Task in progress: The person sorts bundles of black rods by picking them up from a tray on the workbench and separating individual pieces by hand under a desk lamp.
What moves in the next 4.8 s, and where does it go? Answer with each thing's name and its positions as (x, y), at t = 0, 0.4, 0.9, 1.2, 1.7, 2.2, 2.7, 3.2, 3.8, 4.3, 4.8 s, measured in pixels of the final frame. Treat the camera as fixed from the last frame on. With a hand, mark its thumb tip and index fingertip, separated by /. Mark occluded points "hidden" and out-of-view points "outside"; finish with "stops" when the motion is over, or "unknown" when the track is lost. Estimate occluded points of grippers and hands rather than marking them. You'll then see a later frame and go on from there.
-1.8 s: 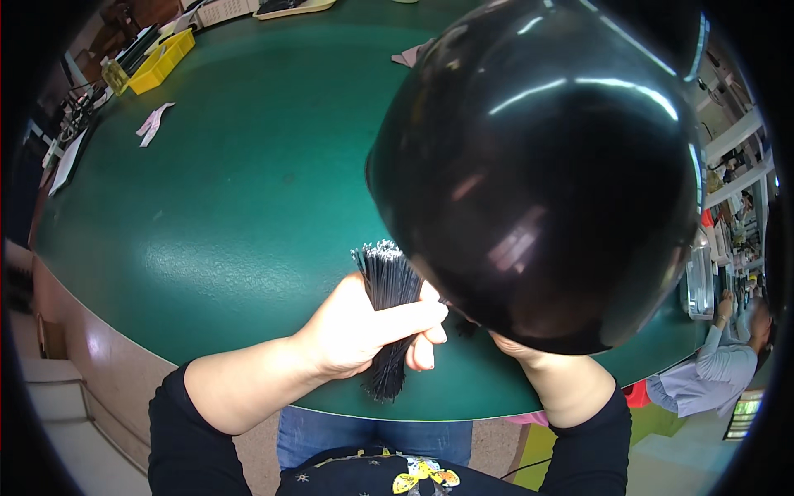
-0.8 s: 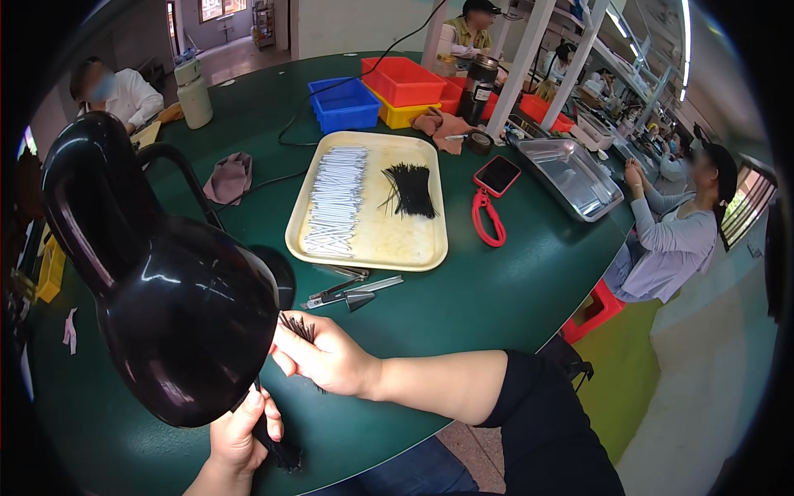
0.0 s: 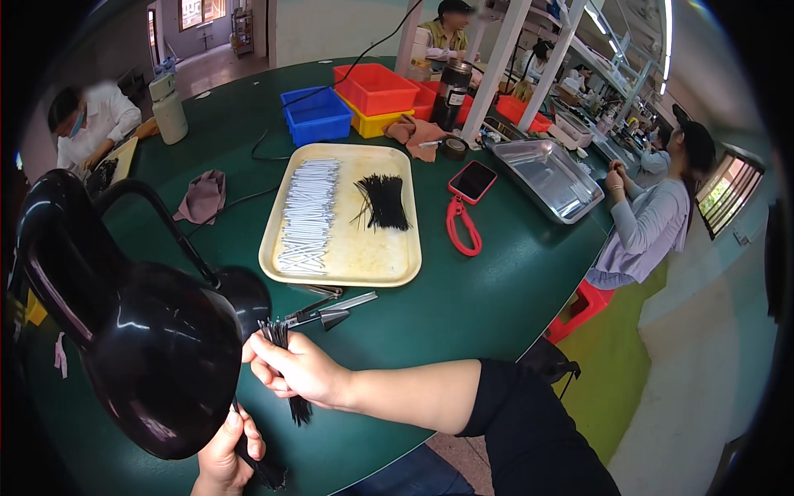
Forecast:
thick bundle of black rods with silver tips: (246, 449) (239, 440) (221, 428) (220, 415) (216, 415) (228, 425) (248, 443) (249, 444) (256, 454) (246, 449) (248, 449)
small bundle of black rods: (287, 368) (281, 381) (276, 379) (276, 379) (271, 377) (276, 380) (282, 376) (293, 390) (309, 409) (307, 423) hidden
left hand: (232, 409)/(240, 411) (226, 406)/(235, 407) (218, 402)/(229, 404) (220, 400)/(229, 403) (219, 401)/(229, 405) (226, 405)/(239, 409) (243, 410)/(252, 413) (241, 412)/(251, 416) (254, 416)/(266, 421) (257, 424)/(269, 435) (266, 430)/(275, 437)
right hand: (257, 335)/(249, 357) (246, 352)/(242, 369) (240, 348)/(239, 370) (239, 347)/(237, 368) (233, 346)/(234, 369) (237, 352)/(239, 371) (243, 353)/(242, 370) unknown

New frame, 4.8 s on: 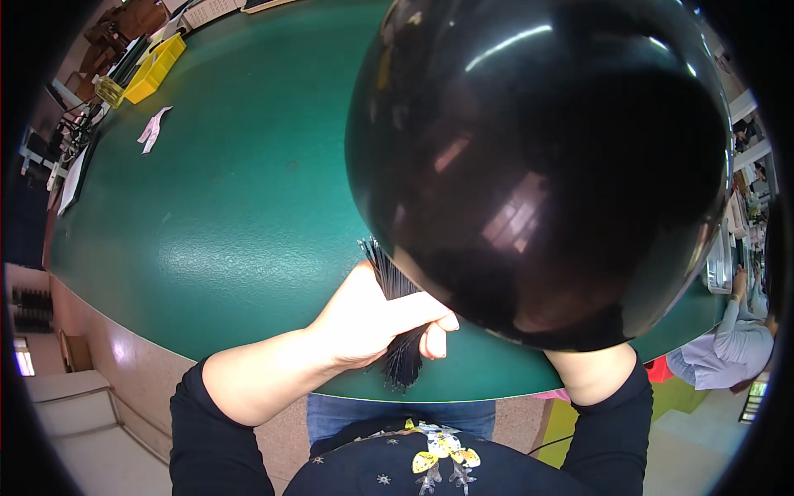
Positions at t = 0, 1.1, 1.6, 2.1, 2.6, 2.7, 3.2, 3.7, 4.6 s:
thick bundle of black rods with silver tips: (399, 315) (394, 306) (399, 312) (404, 314) (390, 296) (367, 302) (402, 304) stops
left hand: (445, 303)/(447, 316) (437, 298)/(437, 317) (439, 300)/(444, 318) (449, 305)/(453, 320) (434, 293)/(440, 304) (423, 292)/(425, 297) (456, 303)/(459, 307) (447, 290)/(444, 313) (450, 291)/(447, 300)
right hand: (505, 289)/(499, 262) (515, 304)/(513, 272) (505, 300)/(506, 264) (507, 281)/(510, 244) (489, 267)/(495, 226) (490, 260)/(496, 218) (472, 278)/(476, 225) (473, 288)/(479, 230) (481, 308)/(477, 241)

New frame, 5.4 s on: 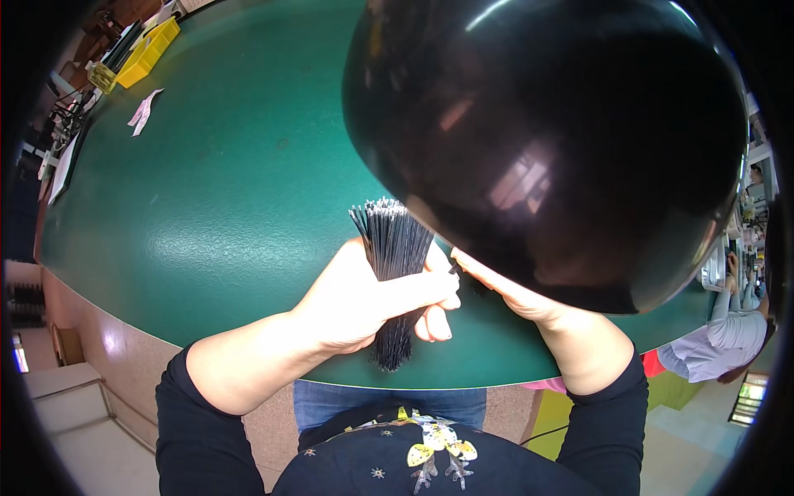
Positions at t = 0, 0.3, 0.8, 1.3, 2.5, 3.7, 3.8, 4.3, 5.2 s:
thick bundle of black rods with silver tips: (397, 283) (398, 285) (401, 288) (399, 292) (399, 286) (401, 292) (401, 292) (396, 293) (381, 275)
small bundle of black rods: hidden hidden hidden (485, 296) (482, 296) hidden hidden hidden (583, 131)
left hand: (448, 278)/(449, 283) (445, 280)/(451, 280) (444, 275)/(457, 271) (459, 281)/(474, 286) (444, 261)/(447, 273) (450, 274)/(461, 281) (450, 273)/(462, 280) (447, 279)/(454, 292) (434, 272)/(435, 281)
right hand: (482, 305)/(460, 240) (473, 301)/(449, 237) (475, 299)/(449, 236) (512, 302)/(482, 244) (514, 298)/(480, 246) (524, 290)/(487, 244) (527, 287)/(489, 244) (526, 278)/(487, 237) (564, 129)/(563, 131)

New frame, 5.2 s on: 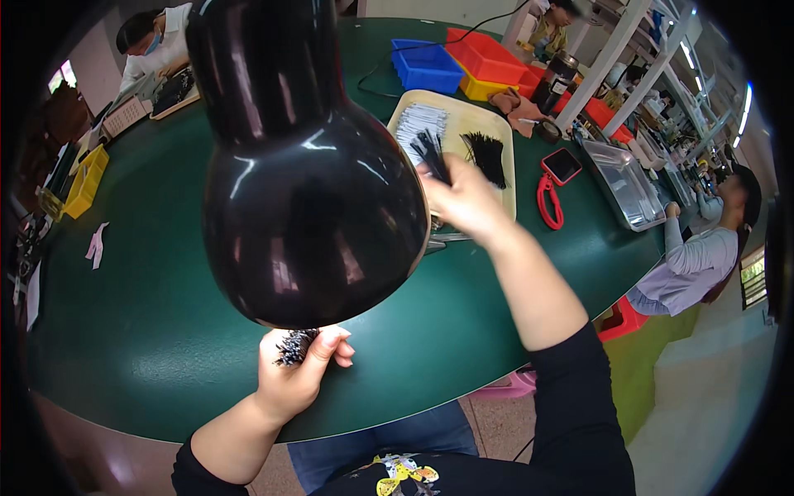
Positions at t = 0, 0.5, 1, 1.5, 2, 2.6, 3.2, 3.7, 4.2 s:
thick bundle of black rods with silver tips: (296, 347) (301, 340) (290, 336) (279, 331) (285, 330) (313, 319) (300, 332) (281, 330) (294, 342)
small bundle of black rods: (438, 167) (481, 158) hidden hidden hidden hidden hidden hidden hidden
left hand: (332, 334)/(339, 340) (335, 332)/(341, 339) (321, 335)/(331, 340) (315, 320)/(326, 328) (324, 320)/(331, 325) (338, 314)/(346, 320) (308, 314)/(319, 321) (284, 294)/(303, 303) (312, 316)/(325, 325)
right hand: (417, 175)/(423, 175) (494, 136)/(504, 122) (485, 470)/(528, 30) (417, 476)/(358, 409) outside/(263, 493) outside outside (332, 282)/(335, 288) (327, 284)/(326, 247)

